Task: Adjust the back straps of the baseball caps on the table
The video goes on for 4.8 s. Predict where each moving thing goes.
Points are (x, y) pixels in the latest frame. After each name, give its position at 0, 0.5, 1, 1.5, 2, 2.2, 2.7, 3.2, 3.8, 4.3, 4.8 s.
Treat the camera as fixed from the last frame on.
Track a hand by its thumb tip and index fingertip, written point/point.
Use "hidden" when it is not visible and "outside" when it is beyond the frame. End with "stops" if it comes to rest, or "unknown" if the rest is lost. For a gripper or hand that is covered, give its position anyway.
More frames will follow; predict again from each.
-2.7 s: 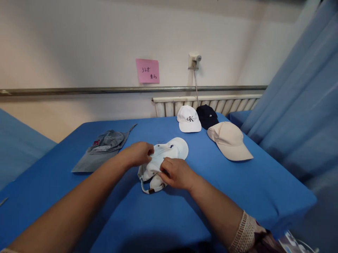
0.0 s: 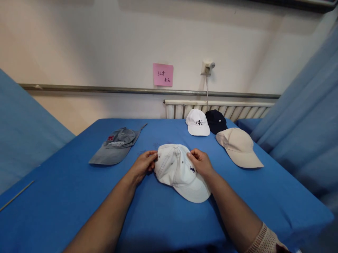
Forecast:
white polo-logo baseball cap: (181, 171) (181, 170) (184, 170) (196, 160) (205, 148) (204, 148) (214, 145) stops
left hand: (159, 154)/(159, 155) (153, 151)/(150, 149) (172, 151)/(175, 148) (190, 137)/(194, 137) (199, 129)/(205, 123) (191, 143)/(188, 138) (203, 153)/(201, 149) (205, 143)/(201, 139) (205, 143)/(203, 143) (205, 147)/(205, 146) (207, 149)/(205, 146)
right hand: (188, 155)/(190, 159) (191, 153)/(190, 154) (191, 152)/(189, 154) (207, 145)/(206, 146) (222, 147)/(221, 147) (213, 149)/(215, 147) (219, 148)/(226, 142) (218, 148)/(223, 143) stops

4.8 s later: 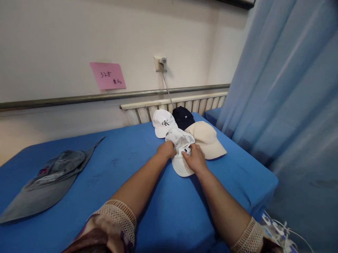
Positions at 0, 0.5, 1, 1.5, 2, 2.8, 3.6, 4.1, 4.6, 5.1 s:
left hand: (176, 154)/(174, 151) (165, 148)/(166, 150) (169, 145)/(167, 144) (167, 145)/(163, 148) (169, 150)/(167, 149) (169, 151)/(168, 150) (171, 145)/(171, 145) (171, 147)/(171, 146) (175, 140)/(172, 137) (168, 142)/(167, 143)

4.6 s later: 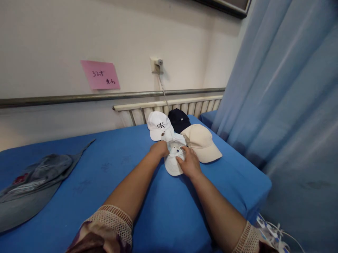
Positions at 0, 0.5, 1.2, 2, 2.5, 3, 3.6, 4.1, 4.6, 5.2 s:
grey denim baseball cap: (32, 186) (32, 186) (32, 186) (32, 186) (32, 186) (32, 186) (32, 186) (32, 186) (32, 186) (14, 201)
left hand: (170, 143)/(168, 140) (163, 145)/(163, 147) (162, 149)/(161, 150) (160, 147)/(160, 147) (160, 148)/(160, 149) (161, 149)/(161, 149) (139, 190)/(140, 194) (135, 184)/(136, 189) (100, 178)/(101, 176) (51, 193)/(52, 192)
right hand: (178, 157)/(181, 148) (178, 156)/(184, 148) (181, 143)/(181, 145) (181, 149)/(182, 151) (170, 174)/(178, 157) (176, 170)/(182, 156) (151, 194)/(149, 192) (139, 182)/(142, 180) (142, 182)/(142, 183) (142, 183)/(141, 184)

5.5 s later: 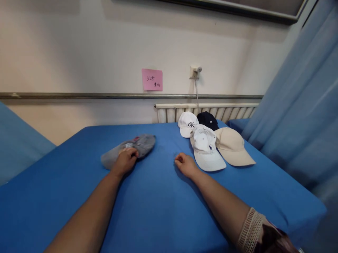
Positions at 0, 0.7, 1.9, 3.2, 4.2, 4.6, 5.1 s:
grey denim baseball cap: (128, 150) (157, 156) (163, 148) stops
left hand: (135, 157)/(137, 159) (158, 172)/(159, 162) (159, 159)/(161, 155) (163, 170)/(167, 165) (153, 173)/(159, 173) (159, 176)/(165, 177) (160, 174)/(164, 173)
right hand: (177, 161)/(176, 160) (170, 165)/(172, 156) (173, 155)/(172, 155) (167, 170)/(164, 170) (180, 167)/(173, 165) (178, 168)/(171, 166) (174, 169)/(170, 162)

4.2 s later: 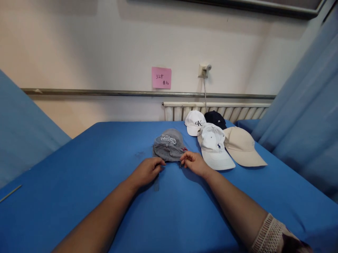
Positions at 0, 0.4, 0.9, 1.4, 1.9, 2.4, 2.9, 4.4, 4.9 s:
left hand: (161, 167)/(167, 167) (167, 171)/(172, 171) (168, 168)/(172, 168) (168, 168)/(172, 168) (167, 168)/(171, 167) (173, 164)/(171, 161) (170, 163)/(167, 161) (150, 153)/(148, 152) (155, 179)/(163, 177)
right hand: (187, 163)/(181, 161) (185, 164)/(178, 161) (181, 164)/(177, 158) (178, 161)/(177, 160) (182, 157)/(180, 157) (175, 162)/(174, 164) (174, 169)/(169, 160) stops

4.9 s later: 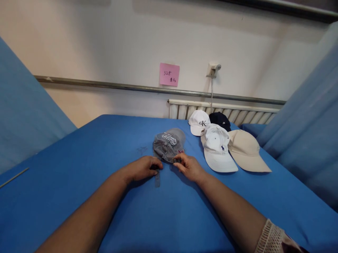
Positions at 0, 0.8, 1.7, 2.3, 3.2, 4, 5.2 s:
left hand: (156, 175)/(164, 172) (161, 159)/(156, 159) (171, 157)/(167, 163) (172, 160)/(172, 161) (173, 162)/(171, 165) (173, 164)/(172, 164) (174, 157)/(172, 156)

